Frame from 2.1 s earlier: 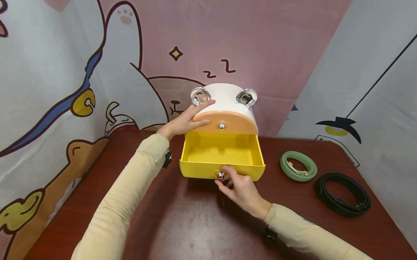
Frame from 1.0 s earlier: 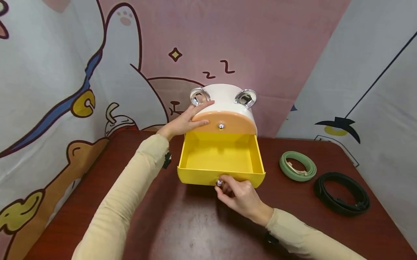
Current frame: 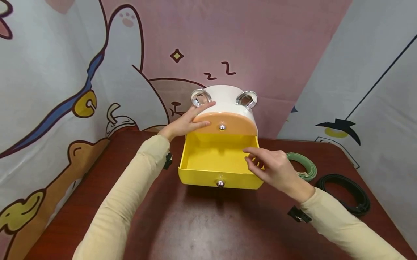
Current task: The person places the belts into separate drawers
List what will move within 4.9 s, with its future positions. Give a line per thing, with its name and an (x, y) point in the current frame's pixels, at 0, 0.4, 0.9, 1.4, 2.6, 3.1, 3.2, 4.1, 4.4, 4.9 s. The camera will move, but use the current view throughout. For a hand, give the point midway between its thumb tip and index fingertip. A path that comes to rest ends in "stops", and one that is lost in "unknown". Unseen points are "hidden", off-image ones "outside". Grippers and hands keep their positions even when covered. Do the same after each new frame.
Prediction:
coiled green belt: (300, 166) (300, 166) (300, 166) (300, 166) (300, 166) (300, 166) (297, 168) (284, 169) (284, 169) (280, 168)
right hand: (250, 158) (267, 149) (283, 141) (292, 141) (308, 151) (309, 155) (309, 155) (296, 160) (294, 158) (290, 156)

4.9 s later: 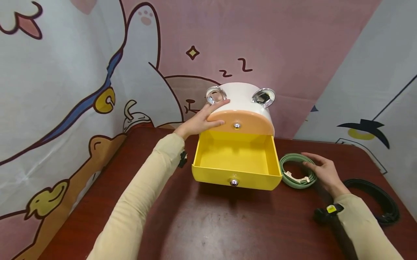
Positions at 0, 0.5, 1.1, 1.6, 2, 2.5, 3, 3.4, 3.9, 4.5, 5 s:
coiled green belt: (298, 170) (298, 168) (299, 161) (300, 156) (303, 150) (304, 147) (304, 144) (300, 142) (292, 141) (274, 143) (260, 147)
right hand: (308, 157) (308, 155) (311, 148) (314, 142) (316, 136) (318, 130) (318, 126) (313, 124) (303, 122) (283, 124) (267, 128)

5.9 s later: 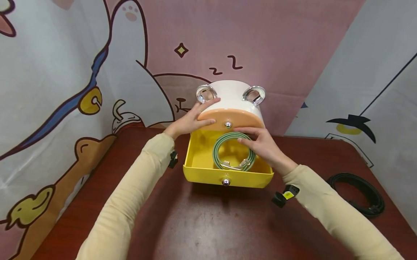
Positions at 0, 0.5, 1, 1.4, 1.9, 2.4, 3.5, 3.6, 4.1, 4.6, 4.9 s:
right hand: (240, 135) (236, 139) (236, 136) (237, 136) (238, 140) (234, 147) (230, 174) (229, 177) (227, 183) (227, 187) (227, 187)

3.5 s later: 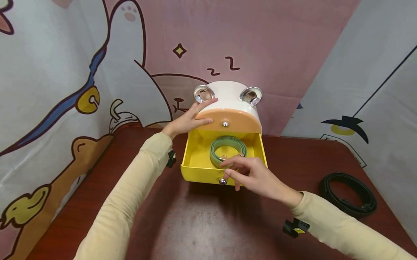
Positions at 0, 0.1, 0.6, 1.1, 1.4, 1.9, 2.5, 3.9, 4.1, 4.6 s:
yellow drawer: (224, 160) (224, 160) (224, 160) (225, 161) (225, 161) (225, 160) (224, 149) (224, 142) stops
right hand: (228, 172) (227, 175) (224, 181) (224, 186) (225, 185) (224, 183) (223, 159) (224, 149) (225, 147) (225, 144)

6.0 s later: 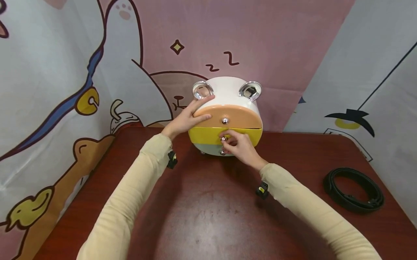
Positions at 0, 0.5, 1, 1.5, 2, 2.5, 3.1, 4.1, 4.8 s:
right hand: (225, 141) (224, 141) (225, 140) (228, 144) (228, 155) (226, 156) (225, 157) (227, 155) (228, 155)

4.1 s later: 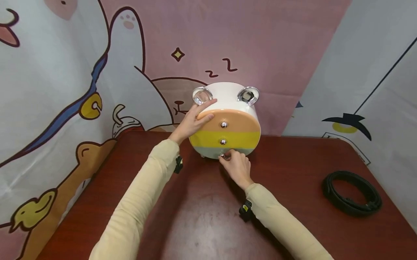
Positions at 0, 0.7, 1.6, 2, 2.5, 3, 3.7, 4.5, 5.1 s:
pale green drawer: (222, 152) (221, 152) (223, 156) (223, 158) (222, 162) (222, 165) (221, 170) stops
right hand: (226, 157) (227, 158) (226, 165) (226, 171) (225, 179) (224, 187) (224, 197) (229, 183) (247, 177)

